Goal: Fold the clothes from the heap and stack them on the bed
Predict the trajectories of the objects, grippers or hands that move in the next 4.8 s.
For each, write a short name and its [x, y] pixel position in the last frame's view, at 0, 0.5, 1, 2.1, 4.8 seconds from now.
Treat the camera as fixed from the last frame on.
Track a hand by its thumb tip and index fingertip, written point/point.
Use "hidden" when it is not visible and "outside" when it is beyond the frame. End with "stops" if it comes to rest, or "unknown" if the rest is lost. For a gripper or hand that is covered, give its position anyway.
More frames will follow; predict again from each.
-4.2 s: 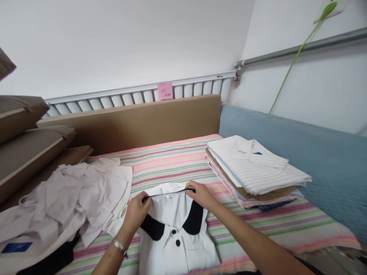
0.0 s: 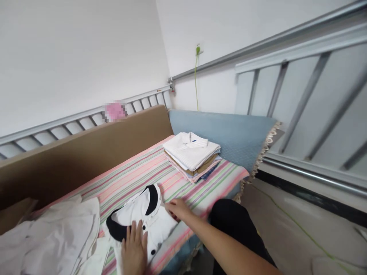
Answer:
white blouse with black collar: [143, 229] [145, 224] [150, 217] [149, 221] [167, 178]
right hand: [166, 205]/[167, 209] [168, 218]/[170, 217] [164, 222]/[168, 219] [152, 190]/[149, 189] [173, 159]/[173, 160]

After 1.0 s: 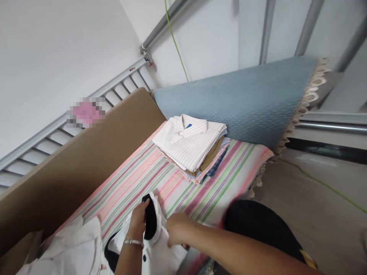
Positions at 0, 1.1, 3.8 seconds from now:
white blouse with black collar: [150, 246] [150, 251] [153, 203]
right hand: [169, 248]/[173, 241] [148, 207]/[145, 204] [157, 171]/[158, 172]

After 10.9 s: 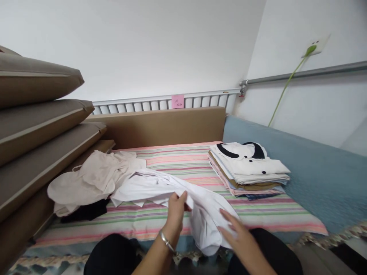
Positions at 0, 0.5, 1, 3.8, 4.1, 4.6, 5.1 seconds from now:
white shirt with blue label: [183, 200] [182, 201] [186, 201] [159, 176] [169, 180] [165, 184] [161, 184]
left hand: [187, 192]/[185, 200] [171, 192]/[174, 191] [152, 167]/[153, 168] [182, 150]/[180, 149] [124, 194]/[121, 193] [166, 238]/[154, 213] unknown
right hand: [220, 224]/[219, 210] [207, 225]/[206, 206] [233, 243]/[229, 219] [193, 191]/[186, 193] [191, 201]/[183, 205] [170, 199]/[166, 204] [178, 199]/[172, 204]

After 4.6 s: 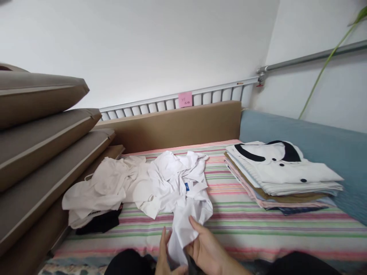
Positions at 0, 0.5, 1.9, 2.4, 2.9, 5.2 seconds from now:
white shirt with blue label: [179, 195] [174, 197] [172, 192] [181, 203] [182, 200] [186, 187]
right hand: [187, 216]/[181, 221] [196, 217]/[188, 222] [205, 189]/[203, 187] [255, 211]/[256, 207] [245, 197]/[241, 193] [218, 160]/[220, 160]

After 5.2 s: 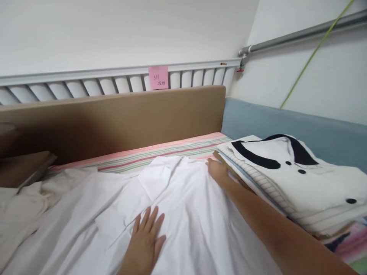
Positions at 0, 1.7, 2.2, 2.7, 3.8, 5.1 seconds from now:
white shirt with blue label: [163, 222] [159, 213] [161, 245] [164, 251] outside outside
right hand: [205, 165]/[206, 164] [203, 181]/[202, 174] [202, 187]/[202, 177] [216, 235]/[210, 214] outside outside

